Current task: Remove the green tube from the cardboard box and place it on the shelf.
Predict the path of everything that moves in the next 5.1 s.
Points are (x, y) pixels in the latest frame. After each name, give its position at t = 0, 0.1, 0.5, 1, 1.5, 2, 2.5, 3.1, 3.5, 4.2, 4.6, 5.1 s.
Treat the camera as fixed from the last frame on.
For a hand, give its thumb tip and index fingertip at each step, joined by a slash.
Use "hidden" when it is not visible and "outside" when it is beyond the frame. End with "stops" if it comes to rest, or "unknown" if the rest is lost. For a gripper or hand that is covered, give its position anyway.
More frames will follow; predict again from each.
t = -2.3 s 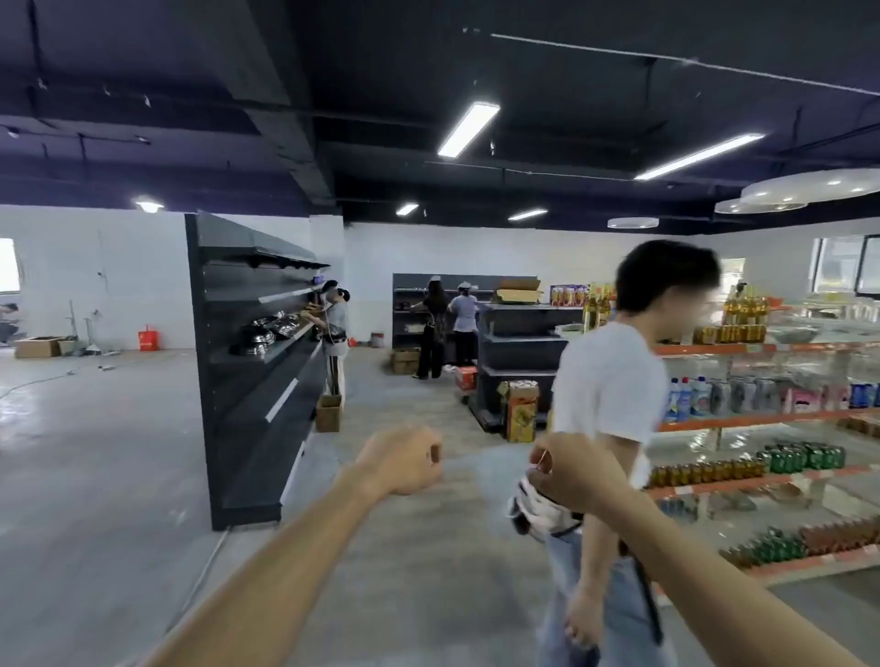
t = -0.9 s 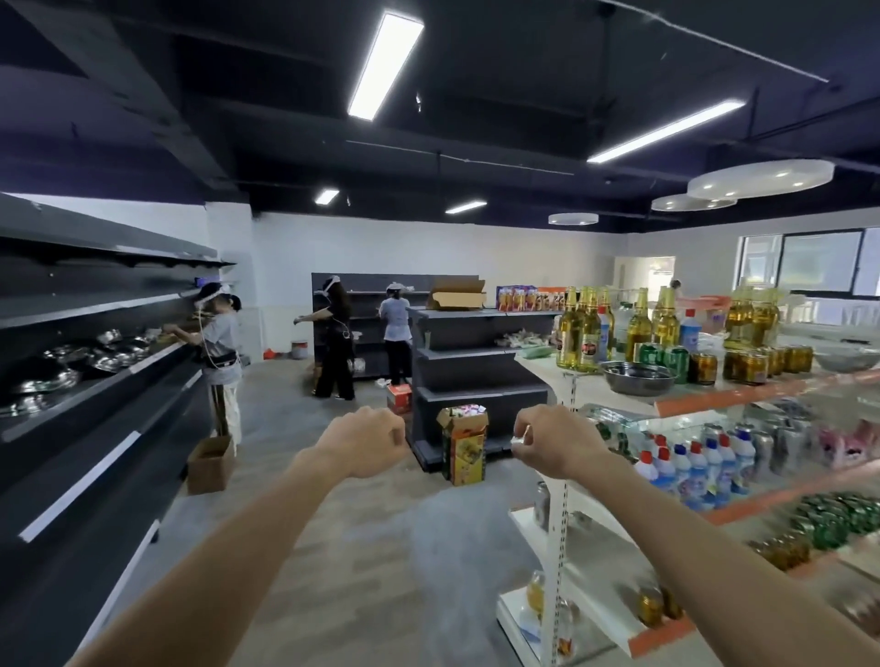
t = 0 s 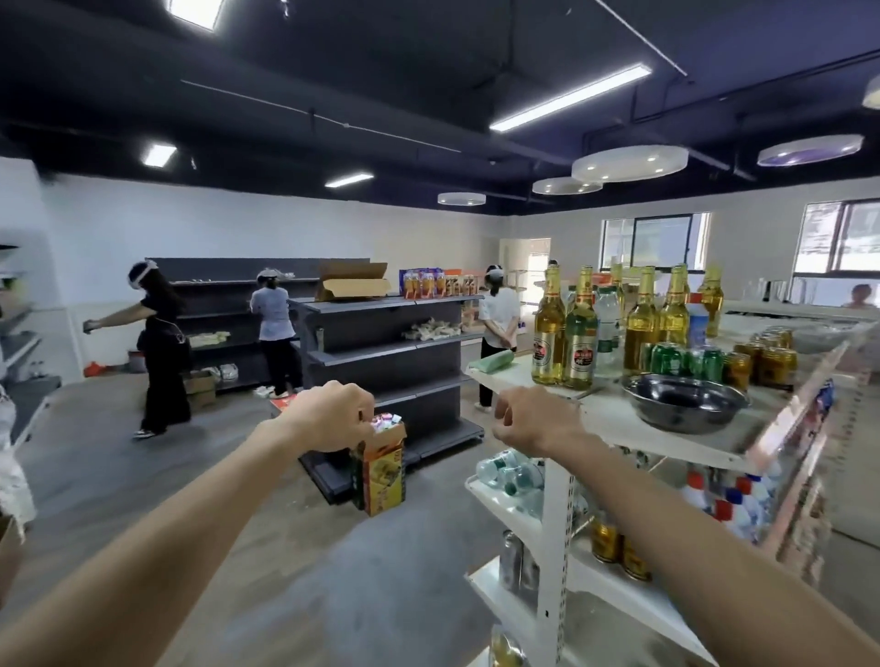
green tube: (494, 362) (494, 362) (494, 362) (494, 362) (497, 347) (421, 327) (371, 324) (366, 320) (352, 322) (347, 327) (336, 335) (331, 343)
left hand: (371, 425)/(369, 429) (363, 406)/(364, 410) (412, 355)/(412, 359) (425, 346)/(425, 347) (441, 339)/(445, 336) (412, 331)/(415, 325) (370, 327)/(366, 324) (365, 322)/(362, 320) (352, 324)/(350, 322) (350, 329)/(347, 329) (337, 338)/(335, 338) (332, 345)/(329, 346)
right hand: (491, 428)/(497, 422) (484, 423)/(488, 419) (480, 373)/(484, 370) (468, 365)/(477, 353) (484, 339)/(486, 338) (418, 315)/(419, 313) (382, 315)/(383, 308) (376, 311)/(377, 307) (368, 313)/(369, 310) (361, 322)/(361, 320) (349, 332)/(348, 329) (345, 344)/(343, 340)

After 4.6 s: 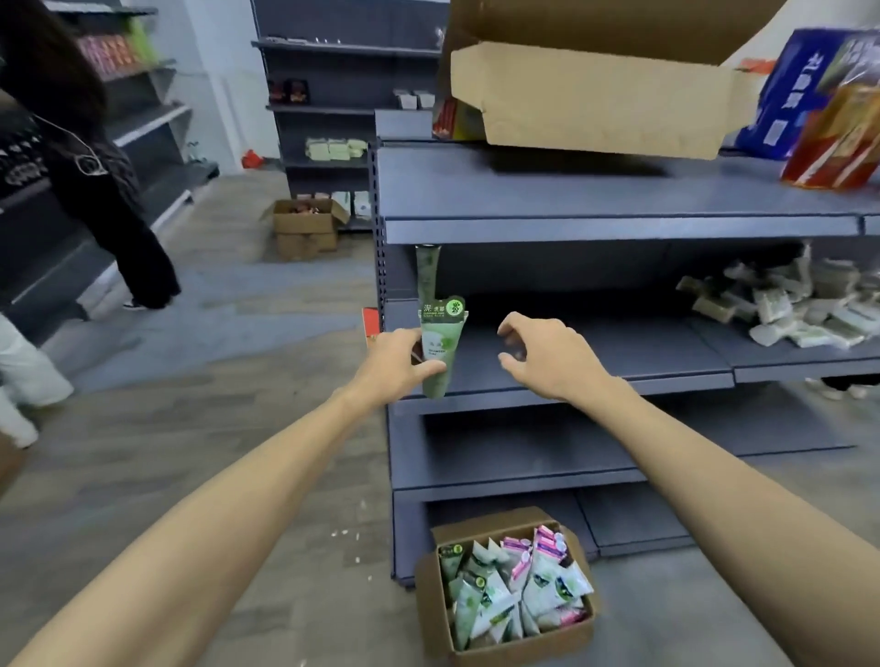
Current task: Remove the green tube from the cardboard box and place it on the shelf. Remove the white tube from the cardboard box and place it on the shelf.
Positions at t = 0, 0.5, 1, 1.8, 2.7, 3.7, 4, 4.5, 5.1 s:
green tube: (441, 345) (441, 317) (435, 283) stops
left hand: (443, 365)/(433, 358) (443, 331)/(433, 327) (434, 297)/(426, 293) (434, 285)/(424, 279) (433, 284)/(423, 279) (508, 392)/(508, 378) (534, 462)/(535, 447) (526, 566)/(522, 551) (524, 582)/(516, 568)
right hand: (500, 354)/(502, 334) (486, 339)/(487, 315) (471, 307)/(472, 295) (468, 314)/(473, 304) (467, 314)/(474, 305) (542, 391)/(547, 378) (569, 473)/(571, 458) (580, 577)/(581, 560) (585, 588)/(591, 575)

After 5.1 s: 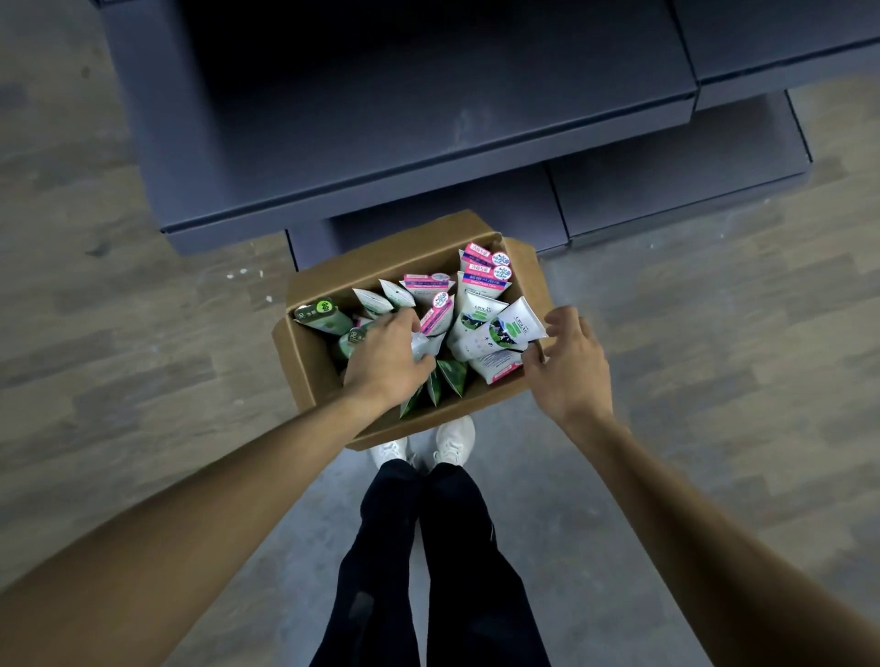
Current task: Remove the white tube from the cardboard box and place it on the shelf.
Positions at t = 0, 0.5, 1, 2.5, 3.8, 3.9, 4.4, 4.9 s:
white tube with cow picture: (500, 331) (498, 329) (465, 324) (357, 333) hidden hidden hidden hidden
left hand: (428, 353)/(416, 331) (464, 361)/(456, 341) (461, 359)/(449, 325) (369, 368)/(360, 340) unknown
right hand: (533, 346)/(546, 323) (521, 332)/(526, 323) (495, 315)/(495, 305) (444, 316)/(430, 294) unknown

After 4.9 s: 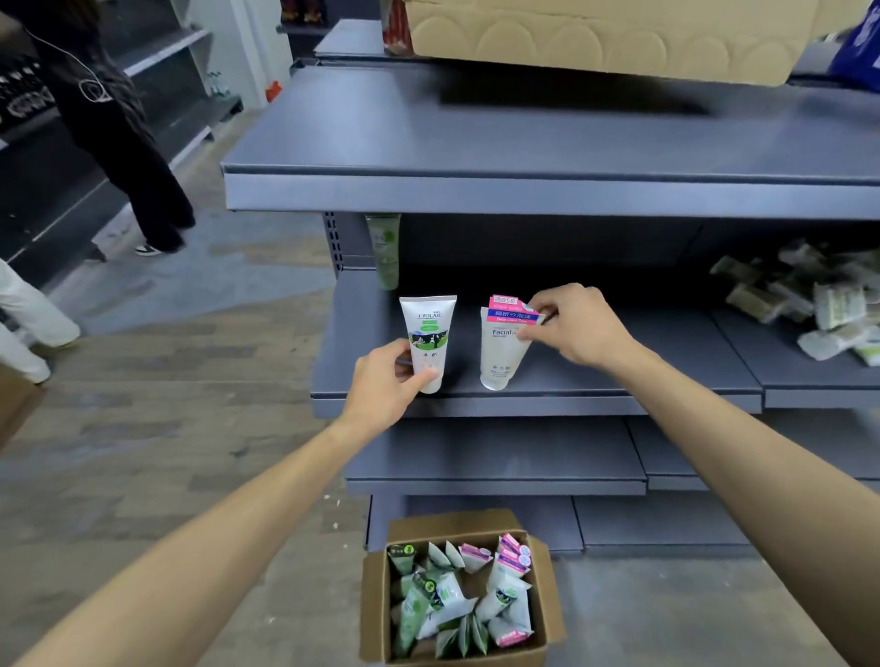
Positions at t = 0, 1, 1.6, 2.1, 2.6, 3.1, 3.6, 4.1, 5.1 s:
white tube with cow picture: (428, 340) (435, 348) (443, 324) (415, 296) (412, 295) (416, 296) (416, 297) (415, 294) (475, 253)
white facial cleanser tube with pink label: (503, 341) (508, 335) (501, 322) (467, 263) (445, 234) (434, 227) stops
left hand: (432, 372)/(430, 353) (426, 373)/(425, 353) (440, 353)/(427, 346) (418, 325)/(408, 318) (414, 319)/(403, 308) (414, 318)/(403, 305) (414, 317)/(404, 304) (415, 318)/(405, 306) (476, 284)/(463, 279)
right hand: (516, 335)/(526, 323) (483, 373)/(515, 354) (479, 363)/(504, 347) (451, 303)/(473, 291) (432, 273)/(453, 259) (432, 264)/(445, 255) (430, 259)/(441, 255) (434, 270)/(453, 260) (513, 275)/(523, 271)

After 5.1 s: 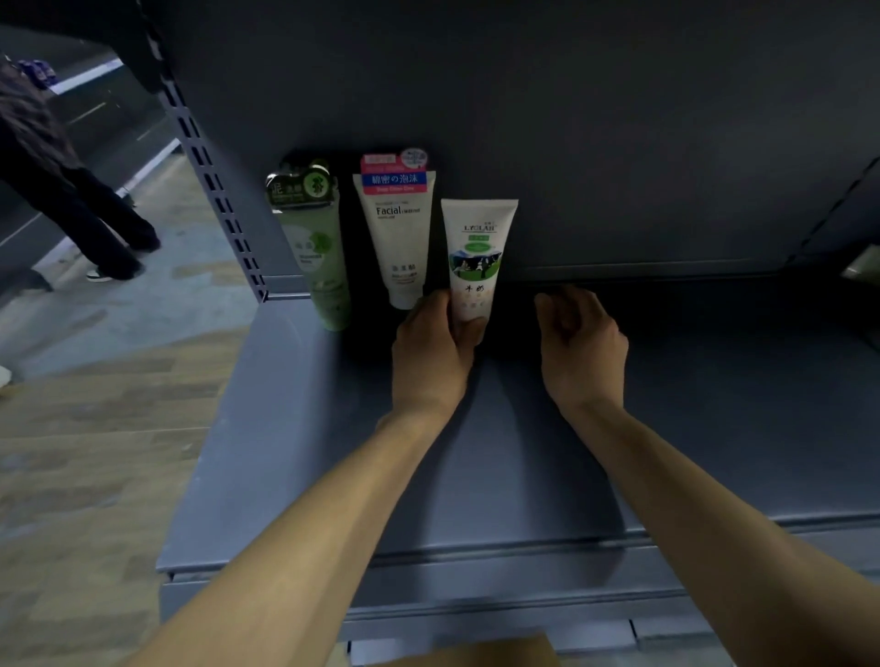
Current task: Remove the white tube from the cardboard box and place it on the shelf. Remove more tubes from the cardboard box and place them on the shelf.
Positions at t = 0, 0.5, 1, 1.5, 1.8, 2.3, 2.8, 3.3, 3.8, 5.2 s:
white tube with cow picture: (474, 263) (480, 237) (477, 231) (477, 225) (475, 222) (474, 220) (472, 240) stops
left hand: (480, 318)/(457, 309) (488, 289)/(467, 279) (486, 281)/(465, 276) (484, 283)/(463, 274) (483, 283)/(462, 271) (480, 280)/(459, 273) (483, 323)/(460, 303) (510, 554)/(503, 500) outside outside
right hand: (545, 298)/(557, 291) (534, 299)/(558, 288) (535, 298)/(560, 285) (532, 300)/(554, 293) (529, 305)/(552, 295) (529, 305)/(556, 293) (525, 312)/(546, 295) (642, 463)/(653, 426) outside outside

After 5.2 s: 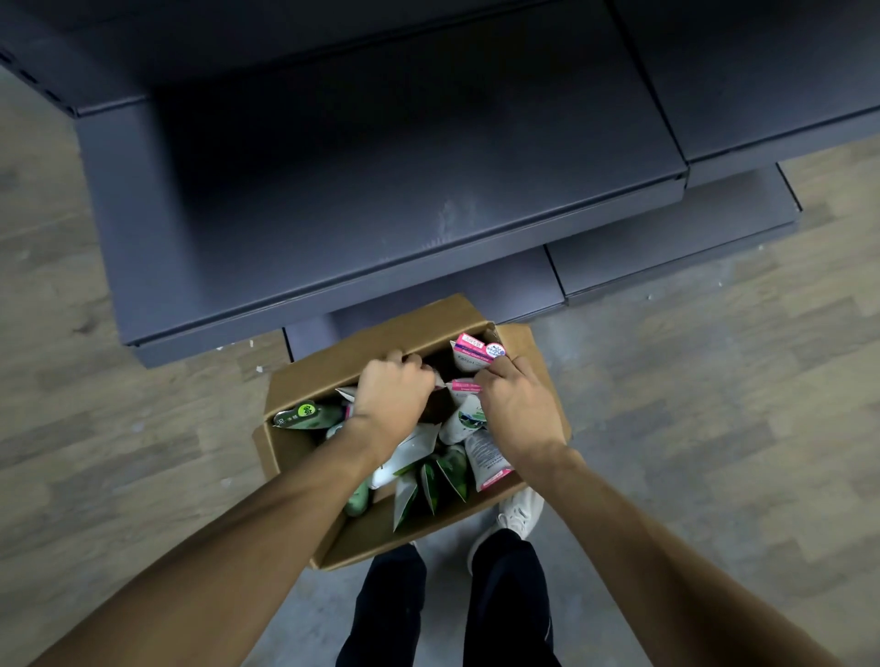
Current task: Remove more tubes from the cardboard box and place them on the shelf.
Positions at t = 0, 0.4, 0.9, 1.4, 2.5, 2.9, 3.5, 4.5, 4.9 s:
white facial cleanser tube with pink label: (437, 381) (441, 400) (417, 384) (237, 438) hidden hidden hidden hidden hidden
white facial cleanser tube with pink label: (465, 391) (465, 396) (498, 374) (530, 349) hidden hidden hidden hidden hidden
left hand: (405, 380)/(418, 373) (403, 396)/(421, 392) (356, 369)/(386, 368) (129, 378)/(193, 344) unknown
right hand: (496, 396)/(478, 382) (499, 401)/(479, 387) (573, 375)/(532, 362) (637, 328)/(617, 296) unknown

